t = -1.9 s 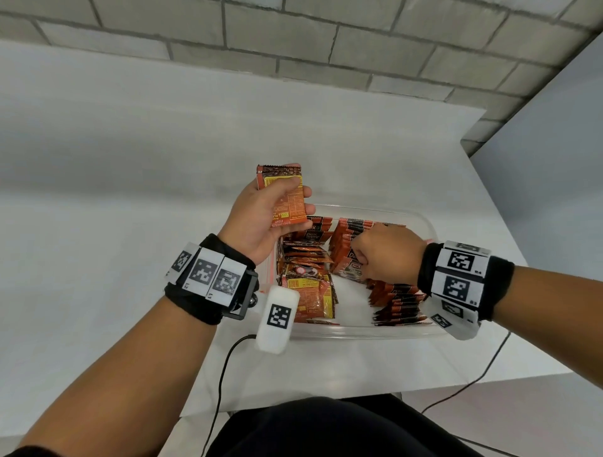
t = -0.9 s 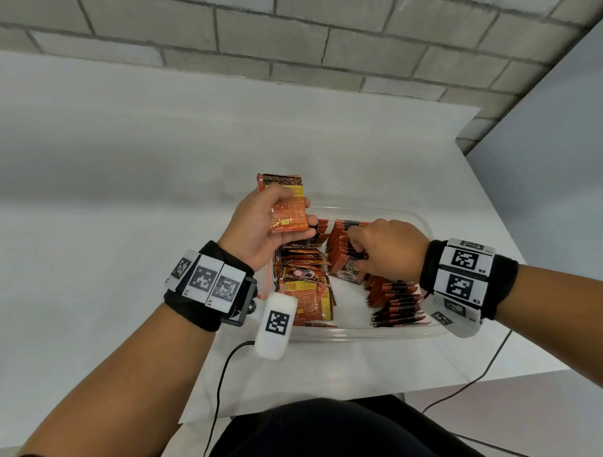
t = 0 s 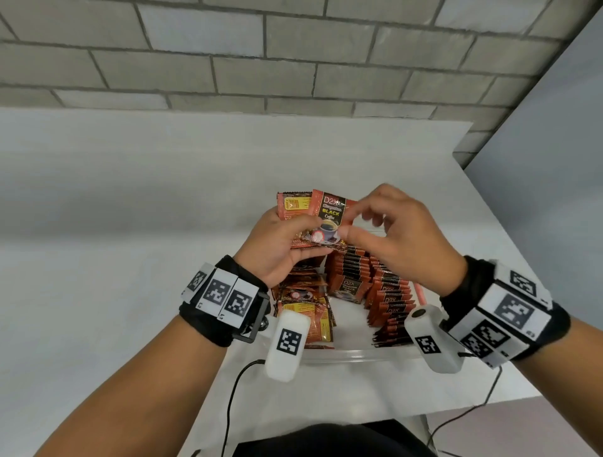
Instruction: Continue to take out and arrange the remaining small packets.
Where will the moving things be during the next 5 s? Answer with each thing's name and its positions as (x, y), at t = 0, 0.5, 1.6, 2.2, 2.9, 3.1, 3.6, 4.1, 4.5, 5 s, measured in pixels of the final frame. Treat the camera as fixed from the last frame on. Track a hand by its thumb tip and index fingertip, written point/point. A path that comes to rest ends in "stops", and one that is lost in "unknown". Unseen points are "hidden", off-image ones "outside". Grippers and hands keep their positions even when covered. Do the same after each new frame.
orange coffee sachet: (327, 220) (346, 283) (344, 290) (345, 291) (350, 293) (350, 293) (350, 293) hidden hidden hidden
orange coffee sachet: (294, 205) (285, 230) (272, 238) (285, 241) (322, 247) (341, 210) (328, 250) (348, 290) stops
orange coffee sachet: hidden hidden hidden hidden (297, 229) (306, 241) (299, 228) (284, 235) (277, 238) (278, 240)
left hand: (323, 221)/(330, 210) (297, 214)/(304, 213) (281, 222)/(290, 221) (283, 223)/(296, 227) (332, 232)/(336, 233) (317, 207)/(330, 223) (328, 246)/(334, 235) (297, 219)/(303, 215) (290, 222)/(295, 219) (291, 225)/(297, 223)
right hand: (338, 229)/(341, 219) (358, 279)/(356, 271) (360, 281)/(365, 281) (355, 285)/(366, 273) (328, 242)/(330, 229) (353, 215)/(365, 216) (337, 234)/(330, 205) (362, 288)/(362, 286) (363, 291)/(368, 295) (366, 278)/(366, 283)

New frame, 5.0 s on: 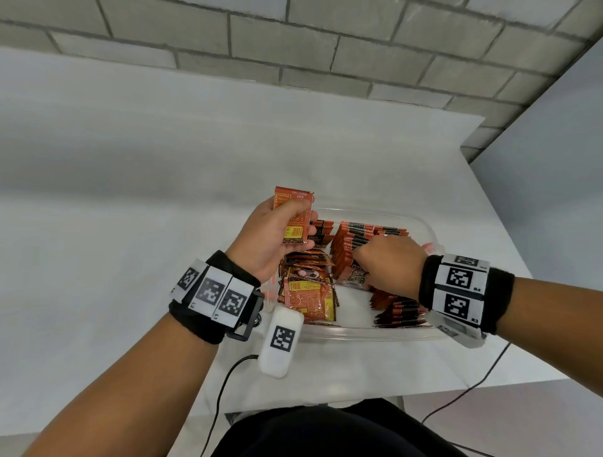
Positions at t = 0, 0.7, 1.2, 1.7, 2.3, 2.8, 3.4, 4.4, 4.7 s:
orange coffee sachet: (294, 215) (297, 217) (318, 229) (353, 200) (366, 205) (360, 274) (353, 277) (355, 282) (361, 279)
left hand: (309, 200)/(315, 199) (313, 200)/(319, 199) (327, 222)/(335, 215) (336, 181)/(344, 200) (371, 224)/(368, 209) (345, 218)/(338, 234) (355, 216)/(343, 236) (356, 220)/(344, 236) (315, 184)/(319, 195)
right hand: (374, 261)/(374, 266) (371, 262)/(369, 259) (360, 226)/(365, 216) (373, 211)/(386, 207) (389, 201)/(394, 191) (366, 274)/(366, 266) (366, 266)/(369, 268) (360, 269)/(371, 261) (343, 254)/(350, 246)

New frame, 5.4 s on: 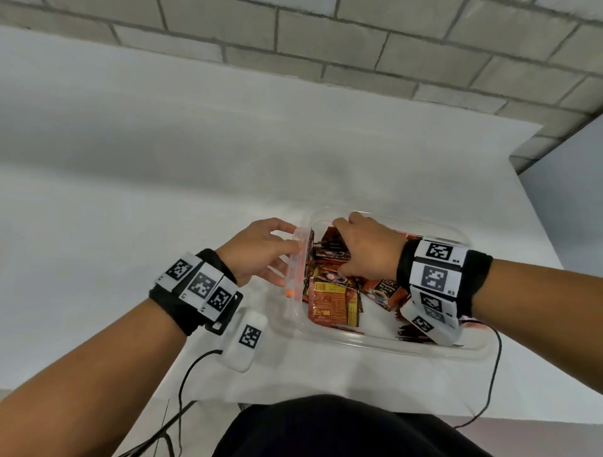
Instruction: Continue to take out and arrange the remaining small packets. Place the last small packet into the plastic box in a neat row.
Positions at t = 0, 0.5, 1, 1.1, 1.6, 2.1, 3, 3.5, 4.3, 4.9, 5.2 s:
stack of orange coffee sachets: (330, 249) (327, 246) (330, 244) (331, 245) (324, 247) (321, 250) (394, 180) (407, 202) (413, 216) (412, 221) (418, 215)
left hand: (304, 245)/(302, 234) (303, 244)/(301, 232) (303, 243)/(301, 232) (303, 243)/(301, 231) (303, 242)/(301, 231) (302, 241)/(300, 231) (376, 145)/(402, 175) (411, 202)/(423, 164) (394, 208)/(412, 182) (411, 231)/(407, 208) (391, 216)/(399, 202)
right hand: (334, 272)/(335, 231) (329, 251)/(331, 232) (327, 256)/(322, 220) (338, 258)/(325, 225) (339, 244)/(326, 223) (339, 240)/(327, 231) (389, 204)/(391, 163) (433, 186)/(443, 173) (445, 213)/(444, 196) (431, 218)/(422, 207) (443, 214)/(430, 200)

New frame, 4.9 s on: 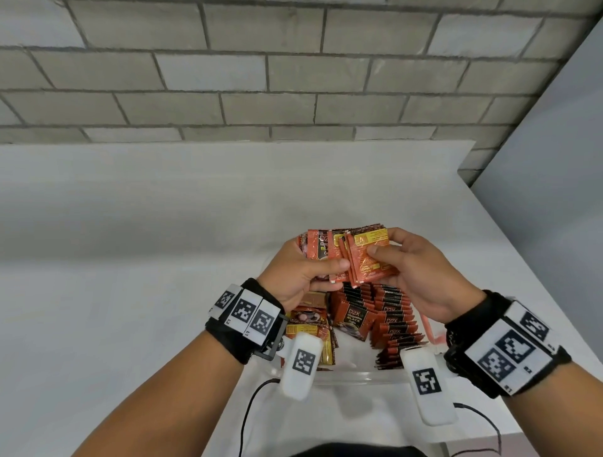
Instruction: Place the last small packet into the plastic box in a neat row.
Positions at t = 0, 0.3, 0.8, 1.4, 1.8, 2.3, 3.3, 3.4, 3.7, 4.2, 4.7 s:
stack of orange coffee sachets: (349, 254) (353, 248) (379, 240) (370, 244) (376, 236) (342, 257) (340, 257) (338, 261) (321, 257) (318, 257) (320, 261)
orange coffee sachet: hidden hidden hidden hidden hidden hidden hidden hidden (356, 224) (345, 258) (357, 241)
left hand: (348, 264)/(347, 242) (333, 252)/(337, 239) (333, 247)/(336, 243) (314, 236)/(327, 232) (332, 222)/(354, 237) (348, 242)/(362, 245) (351, 251)/(359, 245) (344, 251)/(357, 239) (329, 236)/(347, 228) (339, 264)/(350, 229) (341, 271)/(346, 232)
right hand: (368, 248)/(360, 238) (377, 242)/(366, 231) (391, 231)/(376, 222) (382, 237)/(370, 229) (379, 229)/(368, 220) (325, 270)/(352, 195) (315, 283)/(329, 216) (337, 248)/(341, 211) (360, 231)/(369, 227) (356, 247)/(349, 222) (370, 238)/(368, 232)

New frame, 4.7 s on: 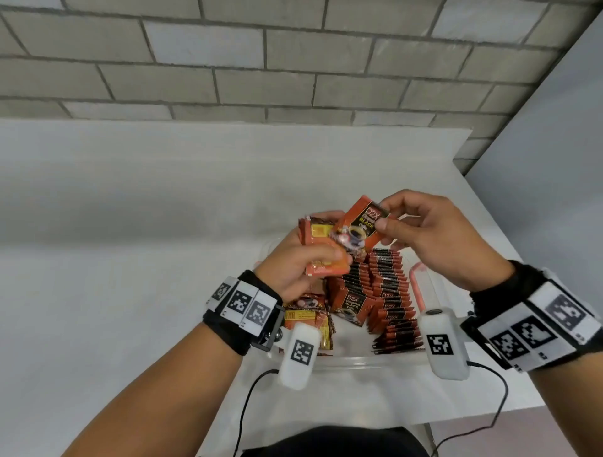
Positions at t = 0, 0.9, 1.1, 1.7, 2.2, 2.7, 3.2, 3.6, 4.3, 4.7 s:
stack of orange coffee sachets: (322, 247) (270, 223) (270, 225) (266, 230) (272, 231) (273, 233) (267, 236) (269, 238) (324, 255) (320, 242)
orange coffee sachet: (361, 226) (346, 311) (345, 314) (344, 310) (346, 319) (334, 319) (334, 312) (335, 314) (354, 310) (354, 310)
orange coffee sachet: hidden hidden hidden hidden hidden hidden hidden hidden (332, 259) (340, 236)
left hand: (344, 257)/(349, 218) (280, 209)/(283, 194) (280, 214)/(284, 197) (274, 219)/(279, 202) (281, 218)/(286, 203) (282, 220)/(287, 206) (278, 223)/(282, 208) (278, 225)/(283, 211) (341, 252)/(349, 230) (334, 223)/(345, 225)
right hand: (375, 224)/(373, 217) (364, 305)/(368, 305) (366, 301)/(368, 308) (360, 293)/(356, 296) (360, 299)/(359, 292) (347, 335)/(352, 339) (349, 333)/(364, 334) (351, 330)/(366, 332) (341, 245)/(335, 224) (348, 259)/(358, 251)

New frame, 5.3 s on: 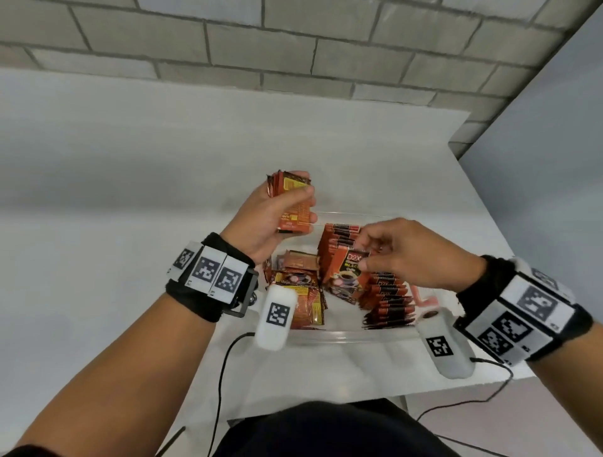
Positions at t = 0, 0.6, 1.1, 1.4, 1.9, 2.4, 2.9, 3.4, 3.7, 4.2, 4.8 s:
stack of orange coffee sachets: (291, 202) (281, 206) (281, 208) (280, 209) (283, 210) (306, 222) (305, 216) (304, 214) (281, 208) (275, 214) (279, 215)
orange coffee sachet: (347, 271) (340, 289) (337, 288) (337, 288) (339, 287) (347, 289) (347, 289) (347, 289) hidden hidden hidden
orange coffee sachet: hidden hidden hidden hidden hidden (318, 226) (331, 215) (346, 247) (344, 289) stops
left hand: (315, 190)/(317, 177) (301, 192)/(305, 182) (299, 193)/(303, 184) (298, 195)/(302, 184) (300, 195)/(304, 184) (324, 220)/(333, 203) (328, 206)/(337, 201) (327, 203)/(329, 195) (298, 191)/(303, 185) (289, 196)/(295, 191) (293, 198)/(299, 195)
right hand: (355, 265)/(353, 255) (362, 279)/(362, 283) (357, 272)/(358, 278) (354, 277)/(356, 276) (348, 281)/(360, 275) (333, 212)/(331, 193) (330, 250)/(337, 238) (353, 238)/(349, 225) (358, 289)/(359, 285) (357, 285)/(360, 285) (362, 277)/(366, 283)

